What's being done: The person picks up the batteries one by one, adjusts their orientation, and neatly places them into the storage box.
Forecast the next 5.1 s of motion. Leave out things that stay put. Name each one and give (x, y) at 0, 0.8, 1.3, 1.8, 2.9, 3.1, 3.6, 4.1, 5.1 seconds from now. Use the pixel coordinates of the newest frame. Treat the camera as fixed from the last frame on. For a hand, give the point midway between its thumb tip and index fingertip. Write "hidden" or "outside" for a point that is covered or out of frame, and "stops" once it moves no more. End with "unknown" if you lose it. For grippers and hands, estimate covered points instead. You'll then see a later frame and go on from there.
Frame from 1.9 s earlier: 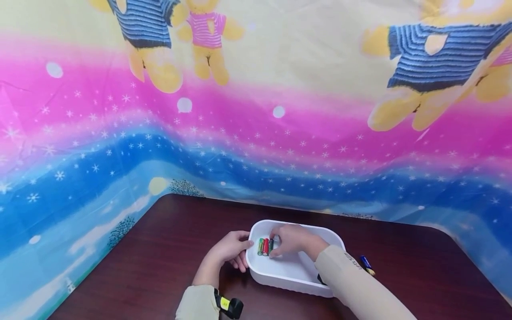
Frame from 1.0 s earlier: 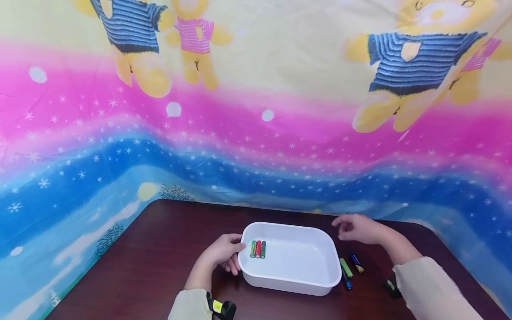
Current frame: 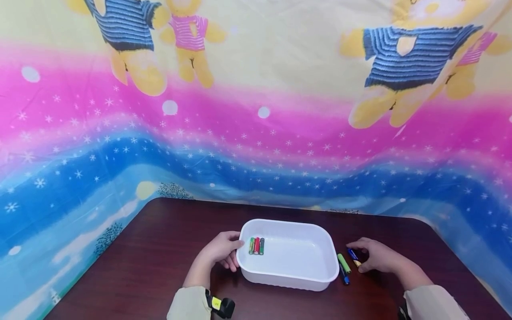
blue and yellow battery: (354, 258) (356, 256) (359, 236) (356, 232) (328, 220) (323, 217) (303, 211) (300, 206) (278, 234)
right hand: (356, 261) (357, 259) (360, 237) (358, 233) (331, 220) (325, 217) (305, 211) (302, 207) (281, 234)

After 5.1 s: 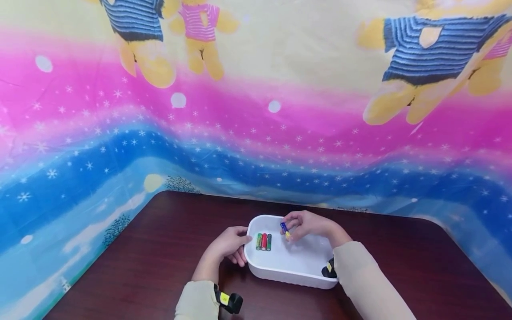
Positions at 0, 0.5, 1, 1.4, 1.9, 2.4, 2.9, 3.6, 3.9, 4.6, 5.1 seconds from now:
blue and yellow battery: (286, 231) (276, 242) stops
light green battery: (353, 262) (353, 262) (353, 262) (353, 262) (353, 262) (353, 262) (353, 262) (354, 262) (353, 252) (346, 223) (332, 215)
right hand: (289, 232) (279, 244) (276, 245) (274, 244) (278, 228) (329, 220) (357, 261) (356, 267) (354, 256) (346, 225) (332, 216)

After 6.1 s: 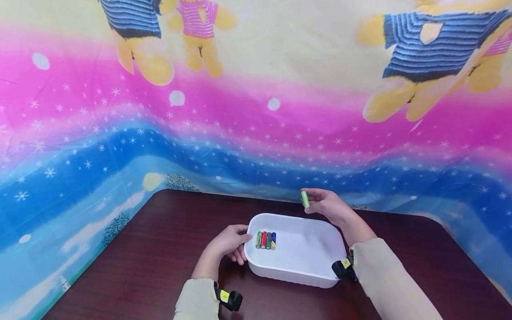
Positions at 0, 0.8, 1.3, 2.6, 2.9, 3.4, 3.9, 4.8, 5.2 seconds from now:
light green battery: (305, 200) (296, 213) (287, 235) (279, 240) stops
right hand: (306, 201) (296, 215) (288, 238) (279, 243) (279, 243) (278, 243) (296, 214) (354, 275) (355, 276)

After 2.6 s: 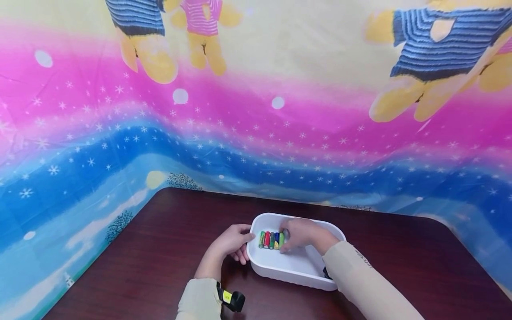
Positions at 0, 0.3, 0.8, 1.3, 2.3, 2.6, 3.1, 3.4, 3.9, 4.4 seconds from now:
black and blue battery: (357, 274) (357, 274) (357, 274) (357, 274) (357, 274) (357, 273) (356, 257) (355, 242) (345, 227) (332, 221)
right hand: (282, 244) (282, 244) (281, 243) (300, 214) (358, 277) (359, 277) (358, 262) (356, 245) (347, 228) (334, 220)

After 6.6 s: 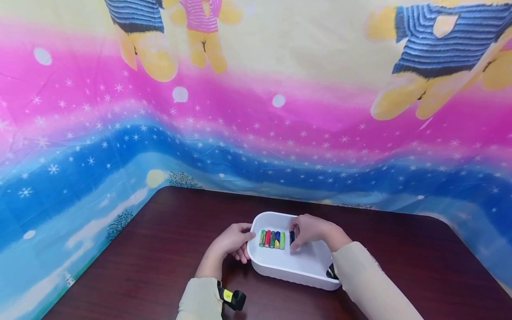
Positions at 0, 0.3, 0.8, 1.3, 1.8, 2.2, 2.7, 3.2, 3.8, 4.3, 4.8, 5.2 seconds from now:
black and gold battery: hidden hidden hidden hidden hidden hidden (350, 261) (349, 258) (350, 241) (346, 225) (334, 215) (322, 207)
right hand: (293, 242) (291, 243) (288, 243) (287, 243) (293, 225) (341, 223) (350, 264) (349, 263) (352, 243) (348, 224) (336, 214) (324, 206)

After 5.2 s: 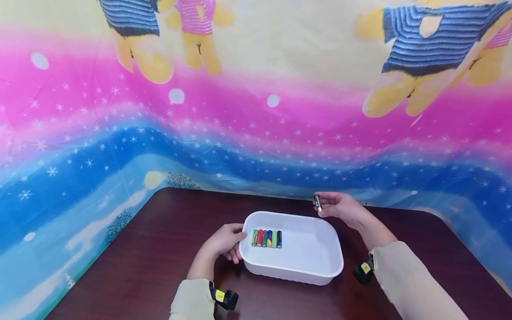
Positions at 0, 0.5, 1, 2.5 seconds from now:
black and gold battery: (318, 204) (304, 193) (299, 199) (284, 237)
right hand: (320, 203) (306, 192) (299, 200) (285, 241)

